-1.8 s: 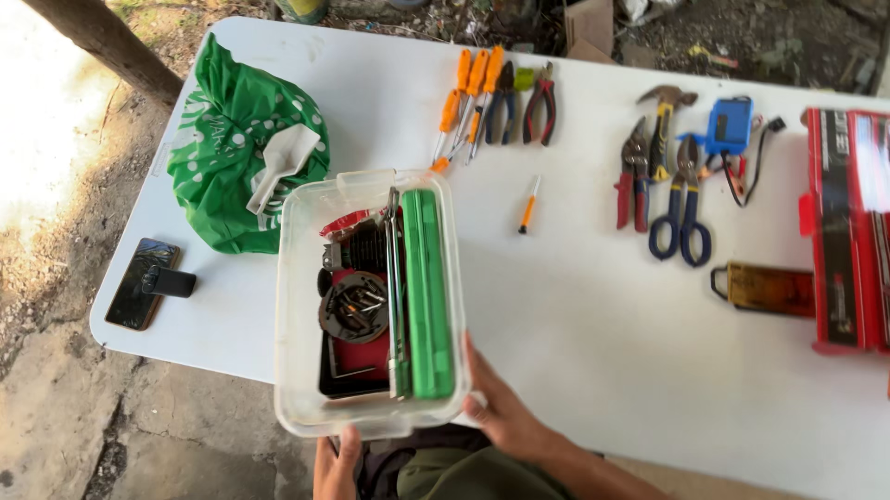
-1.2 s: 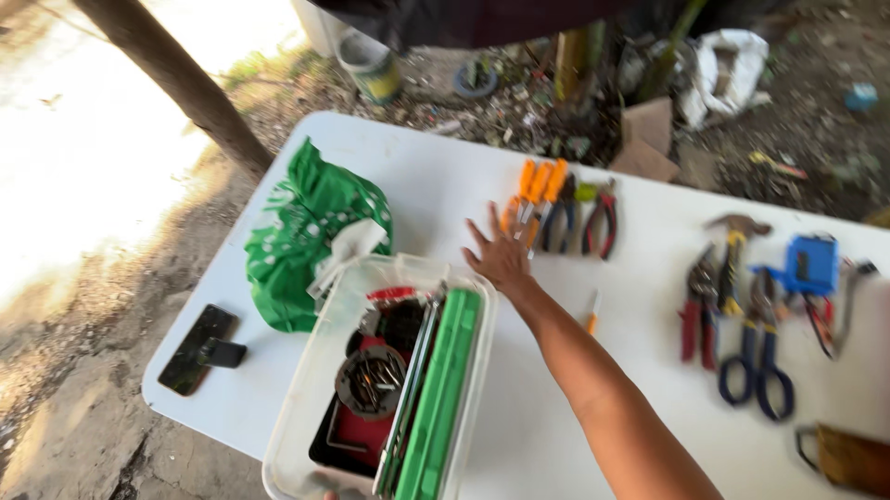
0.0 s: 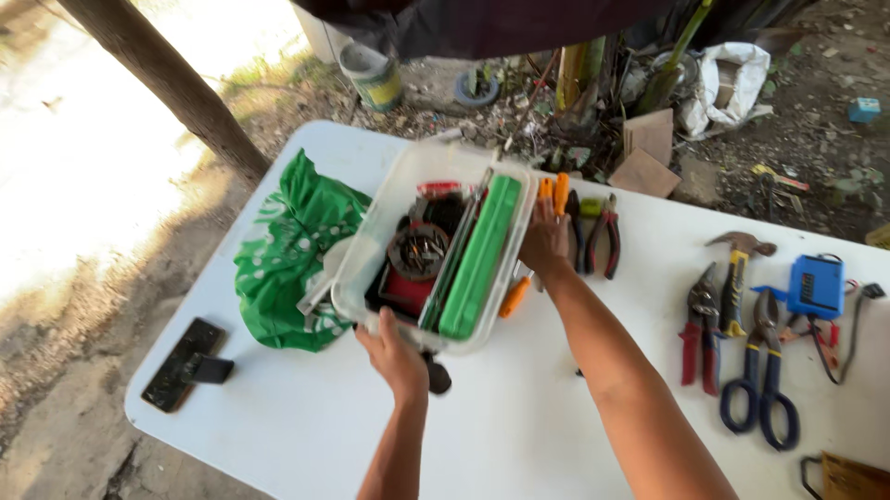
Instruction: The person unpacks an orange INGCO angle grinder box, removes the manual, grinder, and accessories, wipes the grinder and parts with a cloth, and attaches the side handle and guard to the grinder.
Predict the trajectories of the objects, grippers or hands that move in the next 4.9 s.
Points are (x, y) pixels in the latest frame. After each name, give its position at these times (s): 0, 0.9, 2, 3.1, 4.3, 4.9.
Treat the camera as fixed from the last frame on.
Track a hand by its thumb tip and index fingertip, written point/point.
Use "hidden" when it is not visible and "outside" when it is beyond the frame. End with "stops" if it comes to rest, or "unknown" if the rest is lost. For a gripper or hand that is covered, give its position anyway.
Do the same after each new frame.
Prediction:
clear plastic tool bin: (434, 247) (420, 262) stops
bunch of orange screwdrivers: (545, 222) (530, 256) stops
dark gray cloth: (437, 375) (458, 411) outside (478, 486) (469, 492) outside
left hand: (383, 315)/(372, 315) (385, 322)/(394, 306) (381, 471)/(379, 459) (475, 461)/(471, 422) (501, 489)/(499, 449) outside
right hand: (511, 238)/(526, 206) outside outside outside/(670, 493) outside/(674, 496) outside/(628, 485)

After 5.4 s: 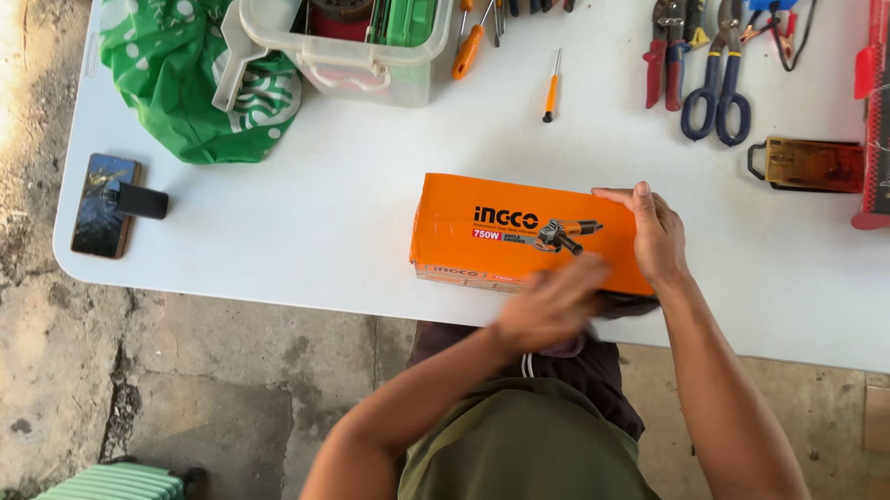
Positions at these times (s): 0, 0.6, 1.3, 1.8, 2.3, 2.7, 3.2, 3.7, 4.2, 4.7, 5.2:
dark gray cloth: (605, 308) (409, 205) (418, 143) (603, 211) (723, 226) (636, 135) (455, 180) (690, 261) (704, 265) stops
orange INGCO box: (528, 236) (506, 247) (530, 234) (548, 210) (543, 232) (535, 223) (546, 234) (538, 234) (524, 240) (564, 245) (552, 196)
left hand: (584, 319)/(600, 301) (411, 195)/(415, 189) (443, 210)/(448, 170) (580, 260)/(596, 247) (447, 198)/(415, 171) (437, 195)/(411, 165) (419, 209)/(398, 178) (417, 201)/(411, 186) (402, 269)/(389, 260) (398, 237)/(403, 223) (423, 215)/(410, 195)
right hand: (645, 184)/(599, 198) (572, 235)/(585, 198) (606, 208)/(596, 194) (603, 278)/(604, 249) (663, 247)/(646, 238) (610, 142)/(620, 172) (427, 169)/(436, 180) (665, 271)/(675, 249) (628, 299)/(654, 255) (653, 312)/(700, 242) (746, 158)/(716, 130)

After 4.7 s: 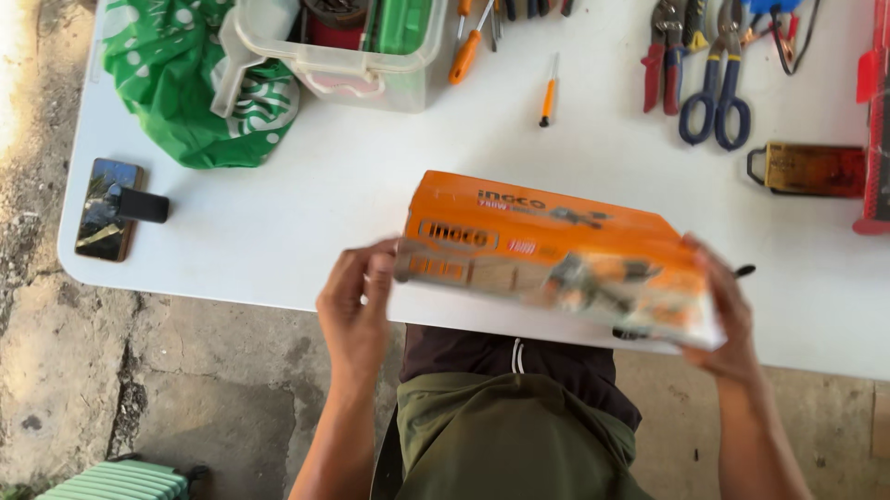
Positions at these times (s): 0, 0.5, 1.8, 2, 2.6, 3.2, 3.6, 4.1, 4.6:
orange INGCO box: (553, 257) (543, 207) (542, 200) (547, 204) (541, 187) stops
manual in plastic sleeve: hidden (522, 239) (522, 239) (522, 239) (524, 214) (603, 284) (564, 281) (566, 291) (555, 295)
left hand: (389, 252)/(394, 237) (416, 227)/(403, 207) (476, 279)/(468, 251) (485, 247)/(484, 205) (460, 249)/(473, 236) (489, 297)/(508, 260) (525, 276)/(527, 246) (506, 244)/(531, 263) (498, 248)/(515, 267)
right hand: (647, 322)/(690, 252) (734, 167)/(706, 139) (579, 300)/(597, 270) (583, 300)/(602, 288) (576, 307)/(611, 267) (692, 286)/(667, 278) (635, 307)/(610, 279) (616, 334)/(592, 312) (597, 353)/(588, 352)

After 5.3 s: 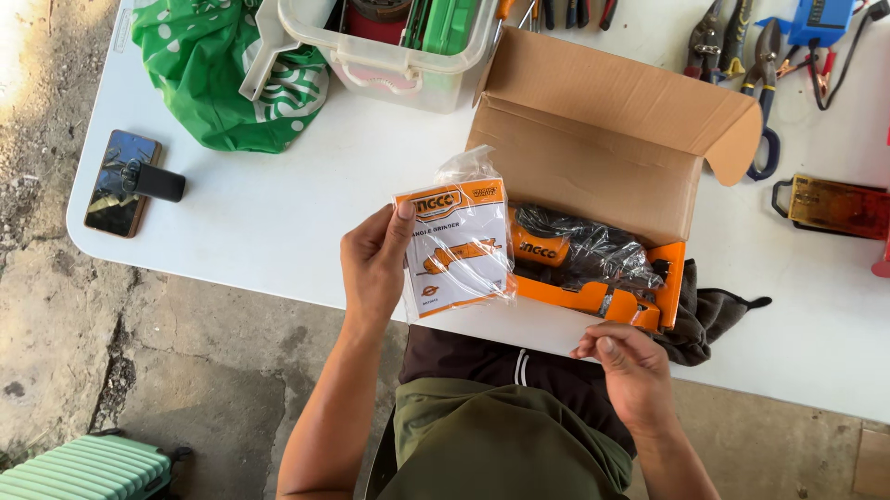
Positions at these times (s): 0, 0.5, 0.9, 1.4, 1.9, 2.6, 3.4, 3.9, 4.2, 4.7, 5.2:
orange INGCO box: (584, 201) (584, 201) (584, 201) (578, 190) (580, 197) (591, 195) (575, 199) (578, 200) (573, 194) (575, 193) (635, 187)
manual in plastic sleeve: (455, 246) (429, 208) (380, 178) (420, 161) stops
angle grinder in plastic bag: (570, 250) (570, 250) (570, 250) (549, 234) (559, 236) (559, 236) (557, 237) (562, 238) (557, 233) (624, 177) (427, 216)
left hand: (406, 202)/(418, 237) (372, 178)/(384, 201) (338, 142)/(330, 148) (509, 256)/(491, 207) (493, 302)/(497, 263) (533, 288)/(525, 264) (511, 256)/(497, 201) (504, 252)/(517, 200) (499, 244)/(520, 205) (504, 196)/(539, 155) (433, 268)/(405, 229)
right hand: (605, 344)/(591, 334) (628, 323)/(617, 309) (614, 260)/(624, 226) (598, 274)/(596, 242) (603, 323)/(598, 307) (619, 328)/(650, 296) (628, 317)/(634, 288) (626, 315)/(635, 285) (616, 311)/(631, 281) (605, 310)/(630, 279) (650, 299)/(690, 278)

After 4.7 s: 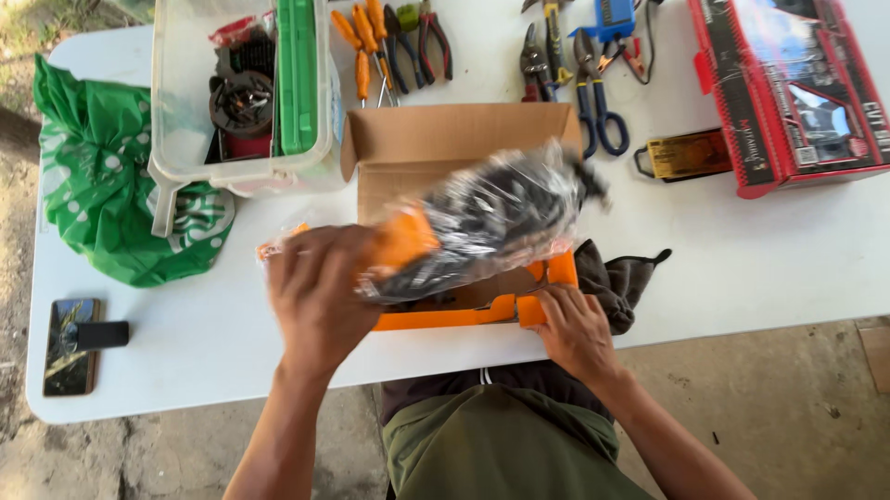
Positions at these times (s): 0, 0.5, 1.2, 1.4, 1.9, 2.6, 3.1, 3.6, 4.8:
orange INGCO box: (466, 236) (518, 213) (526, 212) (529, 213) (526, 214) (528, 210) (532, 216) (532, 210) (536, 232)
angle grinder in plastic bag: (452, 229) (340, 301) (381, 295) stops
black side handle and spanner: (431, 301) (431, 301) (431, 301) (431, 301) (492, 254) (494, 256) (395, 227) (313, 281) (321, 309)
black grinder guard: hidden hidden hidden hidden (582, 283) hidden hidden hidden (612, 289)
bubble wrap pouch: hidden hidden hidden hidden (582, 283) hidden hidden hidden (612, 289)
left hand: (368, 274)/(370, 237) (356, 346)/(327, 318) (389, 324)/(362, 321) (376, 317)/(324, 297) (487, 254)/(488, 248) (494, 266)/(495, 260) (418, 251)/(401, 235) (342, 290)/(302, 282) (606, 311)/(586, 293)
right hand: (532, 328)/(540, 294) (568, 305)/(591, 275) (549, 312)/(564, 270) (535, 305)/(532, 283) (536, 304)/(536, 299) (556, 302)/(555, 283) (541, 318)/(547, 278) (527, 316)/(522, 261) (558, 360)/(548, 352)

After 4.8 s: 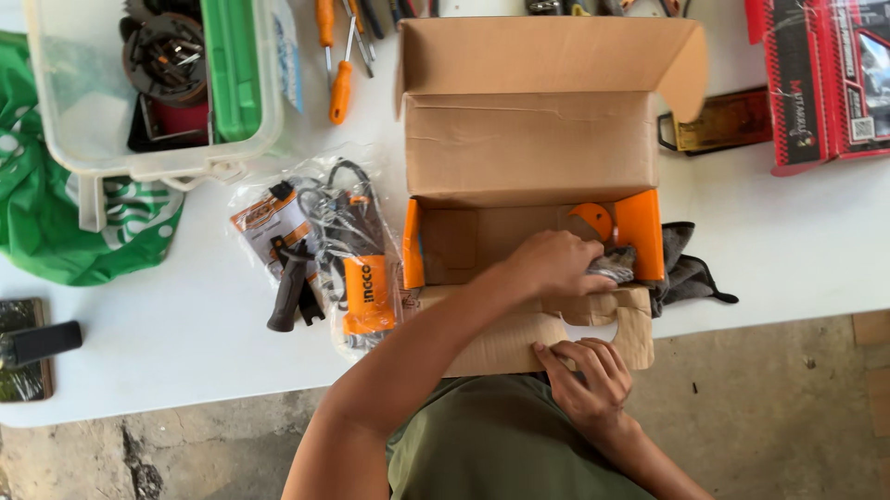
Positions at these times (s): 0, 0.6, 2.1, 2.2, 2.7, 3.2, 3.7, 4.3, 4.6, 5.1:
orange INGCO box: (531, 208) (536, 198) (484, 250) (484, 250) (484, 250) (484, 250) (484, 250) (484, 250) (484, 250) (475, 188)
black grinder guard: (612, 264) (432, 217) (503, 344) (495, 349) (517, 350) (509, 373) (501, 363) (337, 315) (363, 328) (403, 325)
bubble wrap pouch: (612, 264) (437, 217) (505, 346) (498, 353) (521, 350) (504, 366) (502, 353) (577, 212) (543, 221) (526, 189)
left hand: (604, 288)/(582, 264) (395, 224)/(406, 208) (451, 352)/(438, 338) (438, 345)/(426, 348) (477, 365)/(469, 344) (464, 323)/(459, 318) (477, 381)/(470, 364) (366, 342)/(369, 343) (379, 355)/(382, 352) (408, 352)/(403, 350)
right hand: (550, 351)/(540, 345) (560, 325)/(569, 318) (516, 302)/(505, 289) (508, 335)/(499, 294) (544, 306)/(550, 308) (521, 342)/(499, 321) (541, 327)/(530, 320) (604, 205)/(605, 198) (562, 221)/(586, 209) (532, 249)/(516, 214)

